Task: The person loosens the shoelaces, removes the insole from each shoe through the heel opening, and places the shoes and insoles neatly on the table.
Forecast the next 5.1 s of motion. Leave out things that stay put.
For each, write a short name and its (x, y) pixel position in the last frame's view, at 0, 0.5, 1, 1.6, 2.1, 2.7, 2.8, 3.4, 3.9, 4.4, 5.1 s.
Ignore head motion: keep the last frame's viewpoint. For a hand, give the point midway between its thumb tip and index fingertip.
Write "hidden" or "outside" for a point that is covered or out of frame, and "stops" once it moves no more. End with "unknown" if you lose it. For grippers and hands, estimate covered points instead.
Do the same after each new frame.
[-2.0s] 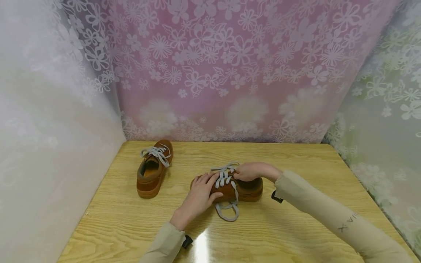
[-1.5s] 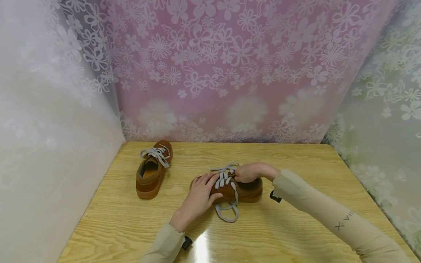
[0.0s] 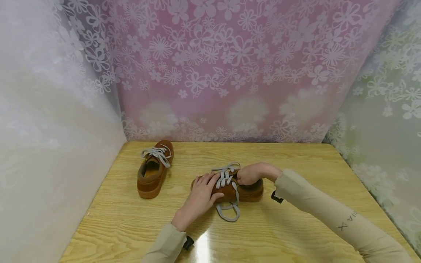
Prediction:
yellow-orange insole: hidden hidden hidden (242, 183) (245, 182) (245, 182) (245, 182) (247, 179) (249, 178) (256, 178) (258, 177)
right hand: (244, 185) (244, 184) (249, 183) (247, 181) (245, 176) (243, 179) (244, 181) (244, 171) (256, 168) (264, 167) (252, 188)

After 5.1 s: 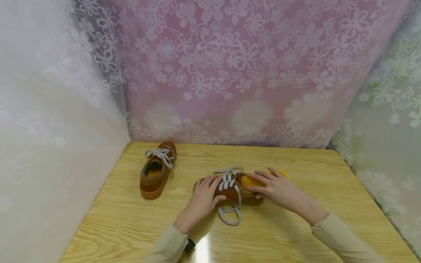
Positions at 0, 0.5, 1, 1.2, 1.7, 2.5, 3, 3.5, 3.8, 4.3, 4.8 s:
yellow-orange insole: (261, 180) (261, 182) (273, 178) (274, 179) (279, 178) (294, 174) (287, 188) (287, 188) (291, 183) (296, 180) (297, 181)
right hand: (254, 192) (263, 187) (269, 185) (263, 188) (272, 183) (283, 169) (281, 183) (286, 187) (288, 180) (294, 179) (261, 165)

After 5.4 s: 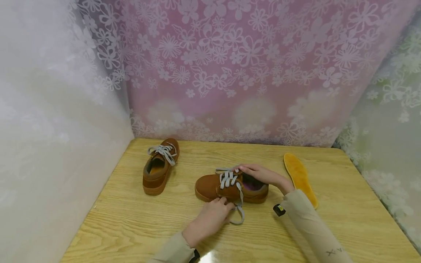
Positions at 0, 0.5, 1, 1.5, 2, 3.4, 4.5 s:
brown shoe with grey laces: (232, 188) (232, 188) (227, 191) (216, 188) (212, 187) (212, 187) (195, 165)
left hand: (236, 212) (229, 215) (224, 211) (206, 196) (202, 181) (206, 181) (189, 157)
right hand: (240, 169) (243, 166) (242, 171) (233, 181) (233, 177) (226, 180) (211, 160)

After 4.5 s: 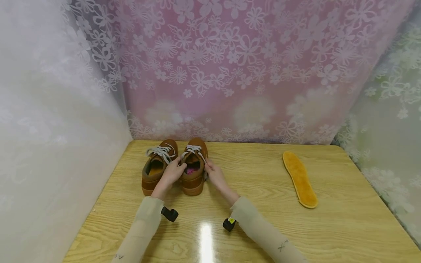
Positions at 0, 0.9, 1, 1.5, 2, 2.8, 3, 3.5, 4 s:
brown shoe with grey laces: (159, 167) (159, 167) (159, 167) (159, 167) (159, 168) (158, 176) (159, 178) (163, 184) (167, 193)
left hand: (188, 157) (187, 158) (184, 156) (154, 155) (152, 162) (155, 172) (158, 171) (167, 161) (169, 172)
right hand: (210, 160) (199, 152) (194, 154) (164, 173) (163, 180) (166, 188) (169, 190) (173, 195) (181, 205)

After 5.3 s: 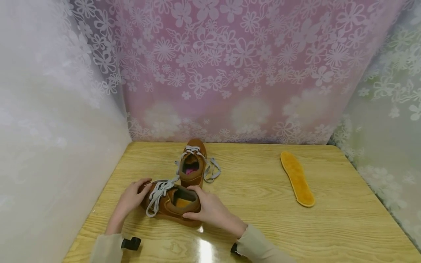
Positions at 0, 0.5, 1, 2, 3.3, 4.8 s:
brown shoe with grey laces: (172, 202) (184, 207) (193, 208) (225, 208) (243, 191) hidden
left hand: (157, 181) (171, 191) (182, 204) (212, 206) (230, 187) unknown
right hand: (189, 200) (208, 203) (220, 201) (248, 199) (264, 185) (240, 181)

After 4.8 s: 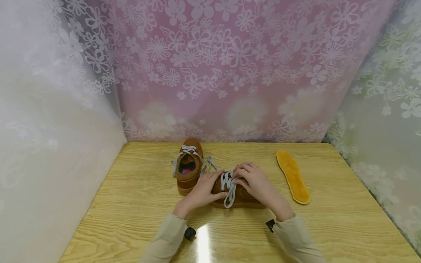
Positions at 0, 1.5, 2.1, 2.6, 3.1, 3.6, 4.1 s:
right hand: (237, 180) (260, 155) (243, 173) (252, 160) (244, 173) (247, 171) (244, 170)

